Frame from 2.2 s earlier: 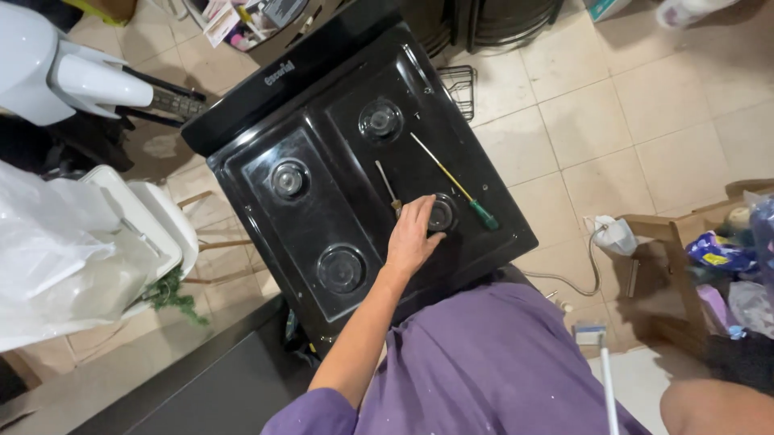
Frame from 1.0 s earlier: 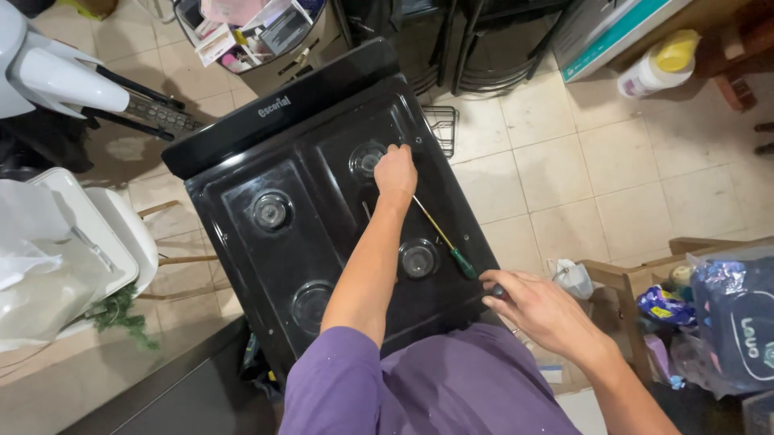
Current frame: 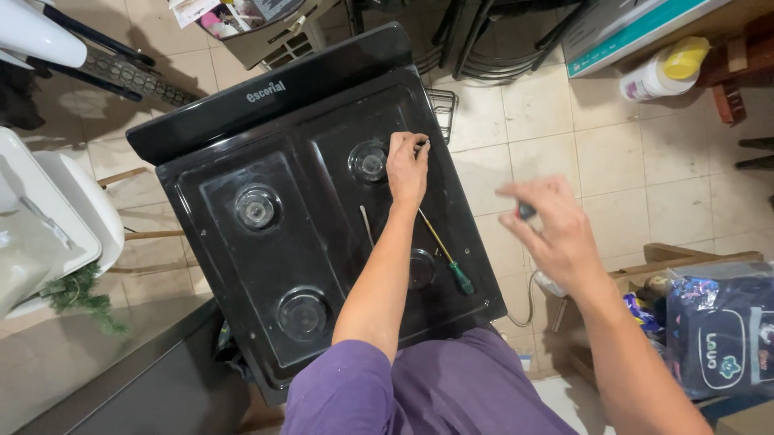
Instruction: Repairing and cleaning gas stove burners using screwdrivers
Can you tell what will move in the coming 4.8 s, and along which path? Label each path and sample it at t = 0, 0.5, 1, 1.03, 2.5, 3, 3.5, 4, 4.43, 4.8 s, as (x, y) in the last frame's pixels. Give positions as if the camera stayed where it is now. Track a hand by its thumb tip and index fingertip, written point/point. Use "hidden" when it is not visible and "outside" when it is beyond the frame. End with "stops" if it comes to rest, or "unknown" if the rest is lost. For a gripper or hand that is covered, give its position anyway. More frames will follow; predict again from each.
red and black handled screwdriver: (524, 210) (444, 133) (439, 133) (438, 134) (426, 141) (425, 141) (429, 138) (424, 138) (426, 140) (434, 135)
right hand: (499, 218)/(500, 191) (444, 139)/(440, 123) (438, 140)/(434, 125) (438, 141)/(433, 125) (433, 141)/(444, 138) (433, 140)/(448, 137) (426, 151)/(443, 137) (427, 146)/(434, 137) (429, 142)/(451, 134) (424, 150)/(460, 134)

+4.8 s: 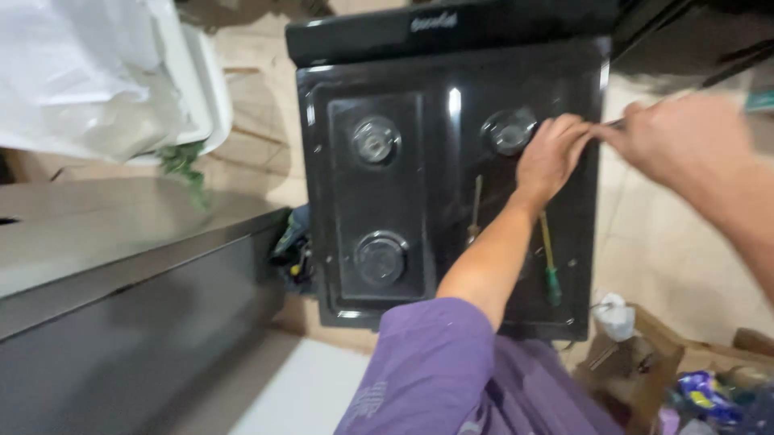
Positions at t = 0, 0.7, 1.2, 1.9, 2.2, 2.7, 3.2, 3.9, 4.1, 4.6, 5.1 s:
red and black handled screwdriver: (613, 126) (604, 125) (598, 124) (609, 128) (583, 130) (582, 128) (586, 131) (576, 129) (577, 130) (582, 127) (619, 133)
left hand: (589, 139)/(590, 129) (593, 138)/(603, 130) (598, 145)/(588, 109) (593, 138)/(584, 128) (584, 137)/(580, 124) (589, 140)/(569, 127) (586, 134)/(573, 126) (577, 135)/(571, 132) (576, 137)/(574, 124) (537, 239)/(534, 231) (530, 260)/(528, 247)
right hand: (593, 139)/(645, 135) (625, 132)/(649, 144) (623, 121)/(623, 120) (607, 130)/(638, 134) (599, 129)/(604, 138) (610, 121)/(616, 137) (608, 121)/(620, 127) (597, 125)/(599, 135) (594, 127)/(603, 126) (604, 119)/(600, 116) (625, 145)/(619, 144)

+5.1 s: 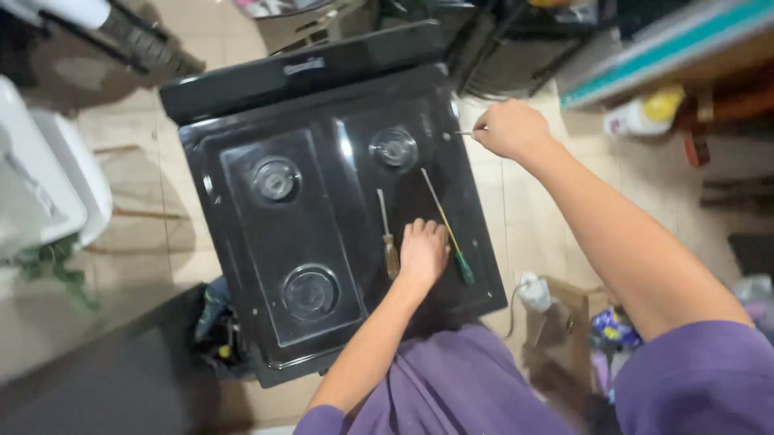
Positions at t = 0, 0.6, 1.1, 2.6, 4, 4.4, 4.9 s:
red and black handled screwdriver: (476, 130) (539, 326) (533, 314) (518, 275) (503, 253) stops
left hand: (448, 253)/(443, 242) (478, 256)/(482, 253) (487, 272)/(488, 270) (481, 260)/(484, 256) (504, 266)/(507, 253) (507, 266)/(505, 257) (510, 272)/(511, 252)
right hand: (483, 138)/(480, 140) (540, 328)/(538, 327) (526, 325)/(532, 310) (519, 289)/(526, 277) (512, 258)/(514, 252) (507, 261)/(512, 253) (505, 260)/(512, 247)

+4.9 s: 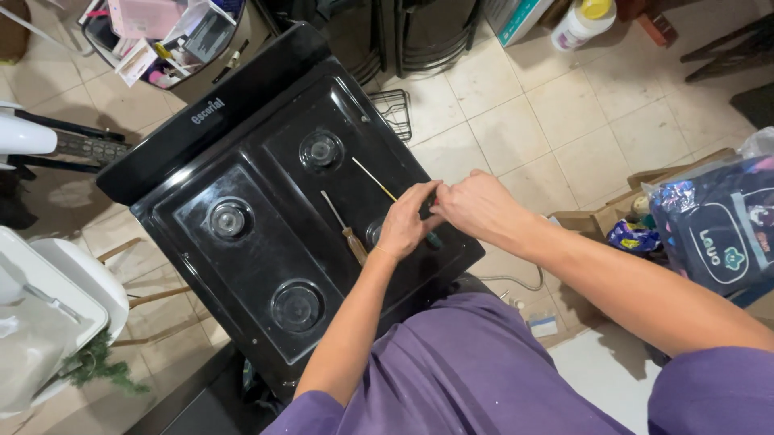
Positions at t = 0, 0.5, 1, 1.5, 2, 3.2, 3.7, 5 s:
right hand: (441, 205)/(443, 190) (437, 204)/(449, 193) (446, 205)/(451, 201) (436, 207)/(441, 194) (441, 205)/(446, 199) stops

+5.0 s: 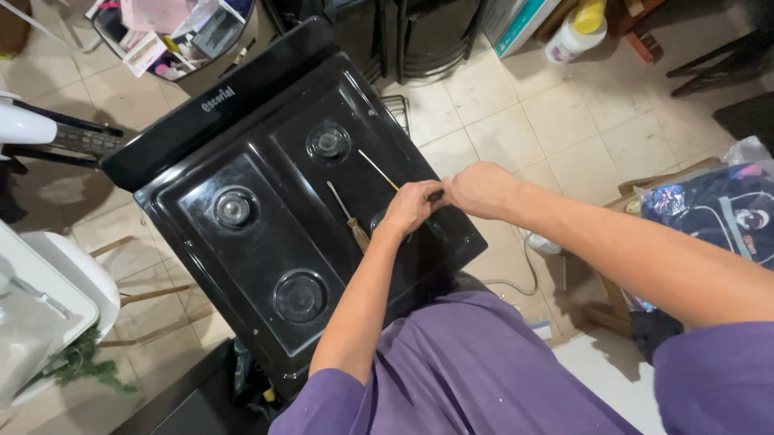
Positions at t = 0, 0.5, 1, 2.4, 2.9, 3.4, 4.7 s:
red and black handled screwdriver: (440, 195) (437, 195) (438, 192) (436, 194) (438, 195) (439, 197) (415, 207)
left hand: (451, 202)/(449, 196) (448, 202)/(445, 198) (448, 203)/(449, 197) (315, 225)/(302, 219) (309, 230)/(299, 223) (333, 246)/(323, 237) (359, 229)/(346, 225)
right hand: (448, 195)/(456, 188) (450, 198)/(454, 188) (449, 192)/(458, 193) (449, 195)/(456, 200) (446, 195)/(457, 196) (445, 196)/(456, 194) (419, 223)/(429, 210)

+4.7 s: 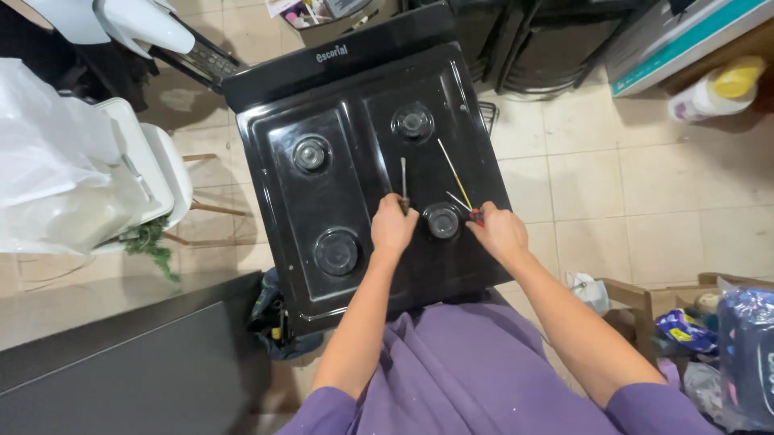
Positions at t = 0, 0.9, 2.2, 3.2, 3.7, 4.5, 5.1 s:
red and black handled screwdriver: (470, 211) (419, 291) (304, 350) outside outside outside outside
green handled screwdriver with yellow shaft: (463, 193) (386, 263) (273, 326) outside outside outside outside
brown handled flat screwdriver: (404, 193) (374, 244) (276, 317) outside (274, 431) outside outside
left hand: (411, 213)/(400, 205) (404, 262)/(406, 260) (297, 319)/(295, 323) (289, 428)/(290, 434) (286, 420)/(290, 427) outside outside
right hand: (470, 228)/(484, 219) (469, 260)/(456, 238) (500, 308)/(515, 279) (291, 329)/(286, 285) (353, 351)/(336, 310) (271, 310)/(268, 287) (267, 314)/(247, 299)

